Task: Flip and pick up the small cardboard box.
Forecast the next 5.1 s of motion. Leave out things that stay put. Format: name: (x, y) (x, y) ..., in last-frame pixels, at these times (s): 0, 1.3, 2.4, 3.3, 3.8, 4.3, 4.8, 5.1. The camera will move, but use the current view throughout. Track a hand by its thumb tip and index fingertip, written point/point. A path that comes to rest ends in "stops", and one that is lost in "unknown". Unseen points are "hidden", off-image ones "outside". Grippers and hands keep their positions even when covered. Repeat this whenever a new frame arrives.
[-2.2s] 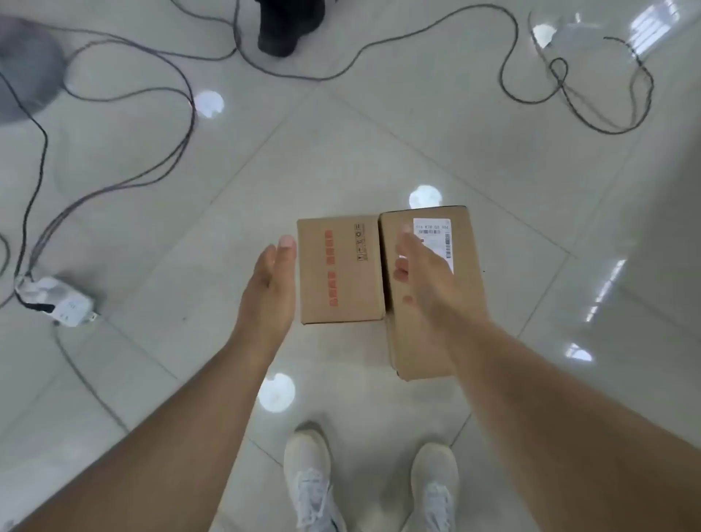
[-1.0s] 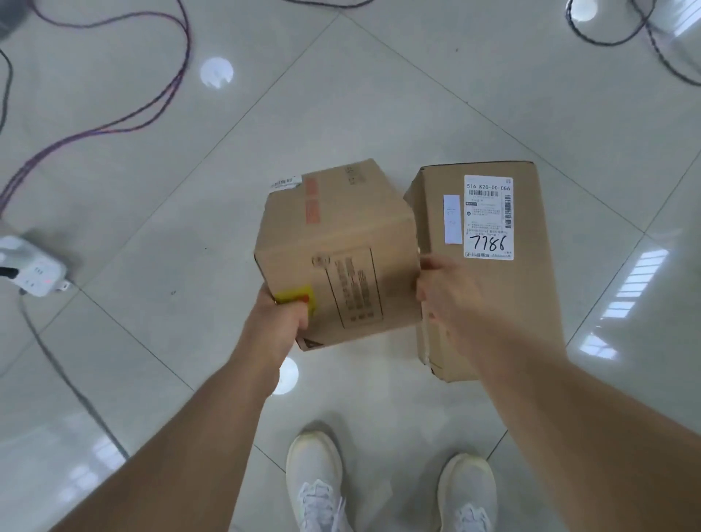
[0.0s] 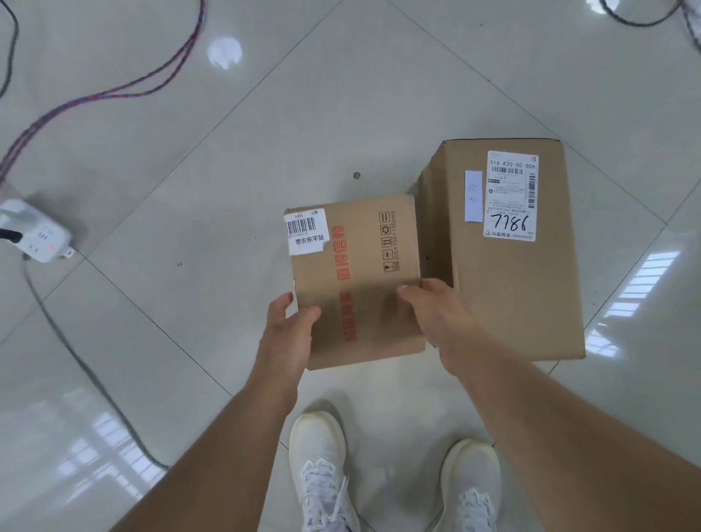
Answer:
small cardboard box with yellow-red tape: (355, 281) (331, 287) (353, 281) (356, 274) (347, 275) (345, 303) (357, 283) (361, 275)
left hand: (315, 309)/(304, 290) (291, 285)/(296, 296) (303, 246)/(315, 263) (312, 335)/(308, 284) (312, 336)/(301, 294) (307, 303)/(252, 268) (313, 314)/(304, 295) (300, 308)/(288, 279)
right hand: (397, 285)/(396, 288) (391, 293)/(397, 271) (403, 271)/(403, 261) (400, 308)/(405, 294) (394, 306)/(400, 290) (398, 307)/(404, 319) (409, 309)/(409, 298) (427, 308)/(426, 295)

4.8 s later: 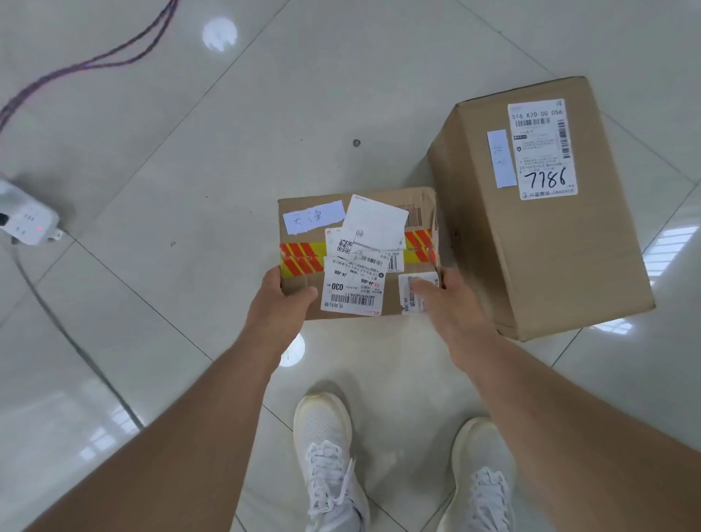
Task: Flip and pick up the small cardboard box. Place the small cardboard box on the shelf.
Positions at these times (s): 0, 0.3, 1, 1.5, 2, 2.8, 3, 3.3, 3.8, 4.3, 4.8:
small cardboard box with yellow-red tape: (358, 253) (355, 243) (502, 180) outside hidden hidden hidden hidden outside outside outside
left hand: (311, 286)/(302, 267) (294, 276)/(281, 246) unknown
right hand: (416, 279)/(416, 268) (436, 274)/(434, 260) unknown

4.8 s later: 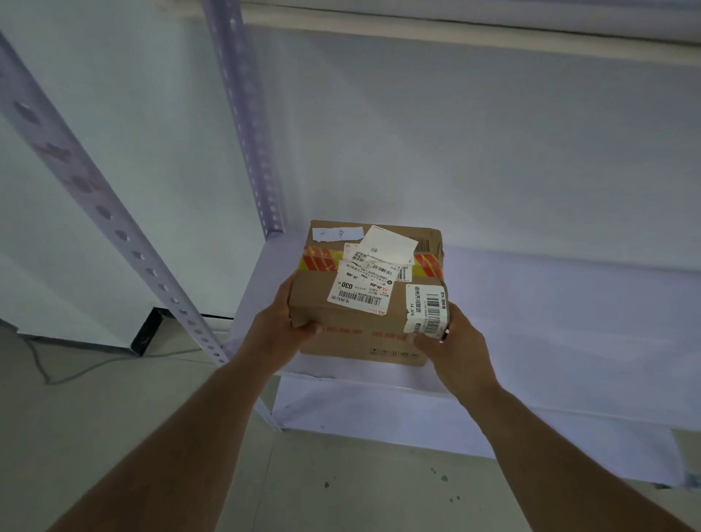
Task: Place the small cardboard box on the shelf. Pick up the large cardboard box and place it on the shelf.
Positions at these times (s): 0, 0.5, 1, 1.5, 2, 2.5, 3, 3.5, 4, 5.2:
small cardboard box with yellow-red tape: (369, 292) (371, 290) (374, 312) stops
left hand: (320, 321)/(301, 270) (319, 326)/(285, 267) (240, 461)/(220, 416) unknown
right hand: (412, 334)/(419, 303) (414, 343)/(421, 312) (391, 418)/(409, 400) unknown

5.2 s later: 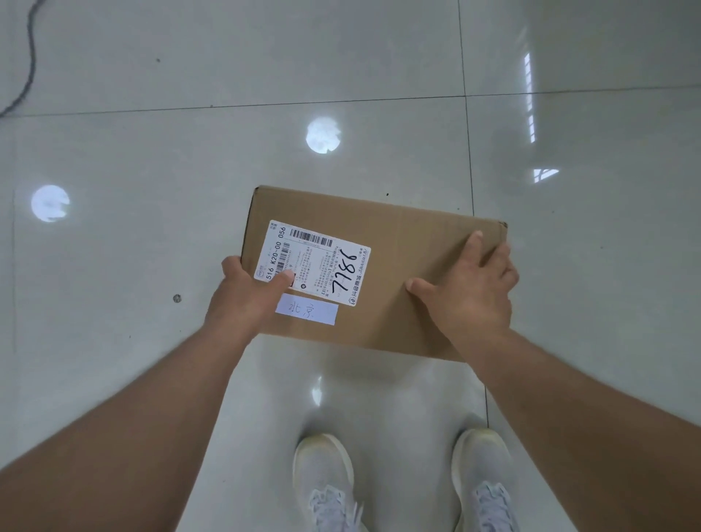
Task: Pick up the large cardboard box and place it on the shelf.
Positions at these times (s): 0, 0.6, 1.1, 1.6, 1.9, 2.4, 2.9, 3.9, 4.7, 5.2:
large cardboard box with 7786 label: (372, 274) (374, 263) (383, 247) (544, 156) hidden hidden hidden hidden hidden hidden
left hand: (284, 268)/(250, 262) (292, 309)/(275, 282) (273, 311)/(262, 272) (200, 305)/(127, 86) unknown
right hand: (412, 277)/(482, 228) (467, 276)/(496, 280) (512, 271)/(510, 269) outside unknown

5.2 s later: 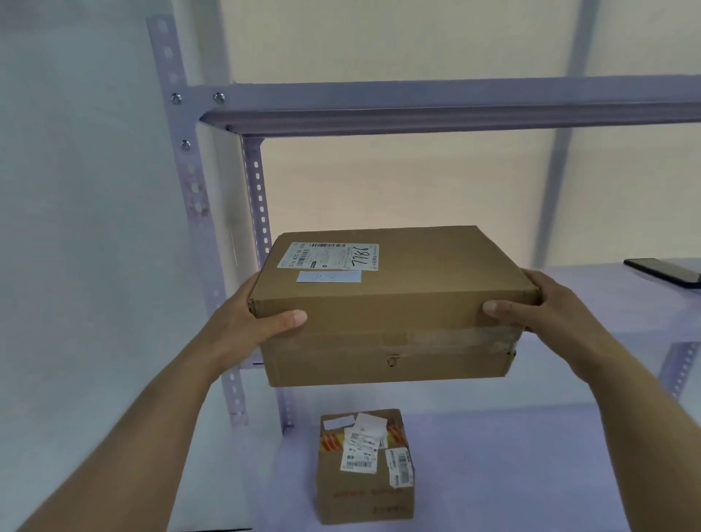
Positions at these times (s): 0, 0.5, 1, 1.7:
large cardboard box with 7786 label: (391, 305) (380, 296) (372, 285) (369, 280)
left hand: (306, 312)/(290, 266) (313, 316)/(278, 283) stops
right hand: (484, 302)/(495, 272) (454, 311)/(461, 287) (438, 307)/(445, 288) (432, 299)/(441, 282)

